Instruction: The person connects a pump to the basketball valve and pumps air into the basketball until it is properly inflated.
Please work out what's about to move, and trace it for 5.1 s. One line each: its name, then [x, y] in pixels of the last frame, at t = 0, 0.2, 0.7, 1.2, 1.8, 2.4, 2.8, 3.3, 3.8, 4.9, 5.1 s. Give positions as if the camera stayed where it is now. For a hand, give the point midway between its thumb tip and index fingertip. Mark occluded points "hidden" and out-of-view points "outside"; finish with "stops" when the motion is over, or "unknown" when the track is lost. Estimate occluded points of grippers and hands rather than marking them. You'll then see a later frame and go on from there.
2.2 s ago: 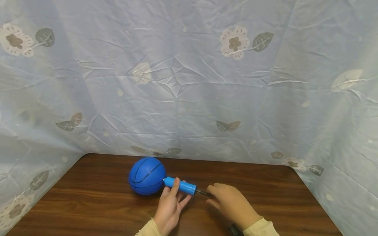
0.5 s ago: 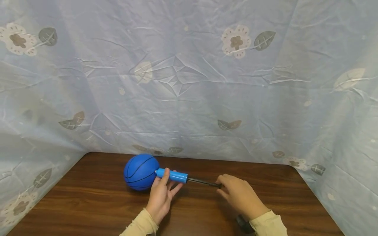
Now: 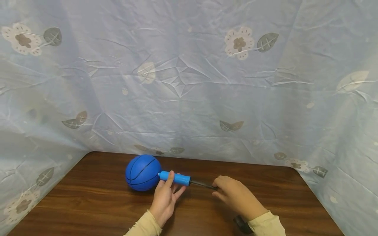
small blue basketball: [144, 173] [146, 174] [153, 176] [151, 175] [140, 173] [141, 173] [144, 174] [151, 177] [151, 175] [139, 174] [141, 174]
blue hand pump with black plunger: [180, 179] [182, 181] [190, 188] [185, 184] [175, 176] [178, 181] [181, 183] [188, 187] [186, 185] [176, 179] [178, 180]
left hand: [171, 170] [173, 172] [183, 178] [176, 173] [166, 168] [169, 172] [173, 174] [180, 177] [178, 175] [167, 169] [170, 171]
right hand: [212, 192] [209, 194] [204, 198] [206, 193] [214, 188] [213, 190] [208, 193] [203, 195] [206, 197] [212, 191] [211, 192]

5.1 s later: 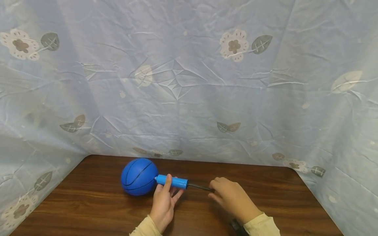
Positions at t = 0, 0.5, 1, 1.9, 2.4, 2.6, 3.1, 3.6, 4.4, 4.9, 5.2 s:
small blue basketball: [139, 176] [148, 180] [151, 179] [137, 176] [138, 177] [141, 177] [150, 182] [145, 180] [138, 177] [145, 180] [150, 181]
blue hand pump with black plunger: [177, 182] [187, 189] [188, 188] [172, 178] [175, 181] [179, 184] [188, 190] [181, 182] [176, 181] [183, 187] [189, 190]
left hand: [168, 173] [179, 179] [179, 178] [163, 169] [166, 172] [170, 174] [179, 180] [171, 172] [166, 172] [175, 178] [181, 180]
right hand: [209, 193] [204, 198] [203, 196] [211, 190] [209, 193] [206, 195] [202, 198] [208, 192] [213, 190] [206, 196] [202, 198]

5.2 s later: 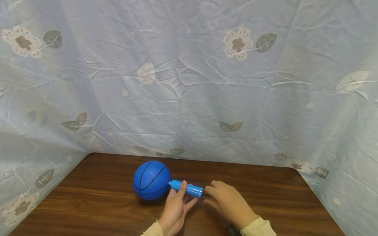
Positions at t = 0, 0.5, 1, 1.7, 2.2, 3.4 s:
small blue basketball: [152, 180] [157, 179] [162, 182] [169, 180] stops
blue hand pump with black plunger: [191, 189] [195, 190] [203, 187] [209, 187] [209, 187] [211, 184]
left hand: [182, 180] [187, 180] [207, 200] [179, 176] [182, 177] [181, 173]
right hand: [203, 198] [201, 193] [208, 189] [213, 189] [211, 188] [214, 185]

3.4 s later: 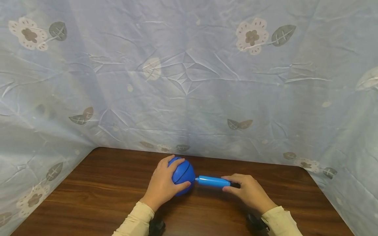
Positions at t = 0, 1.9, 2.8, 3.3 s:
blue hand pump with black plunger: [217, 182] [223, 185] stops
right hand: [221, 183] [227, 186] stops

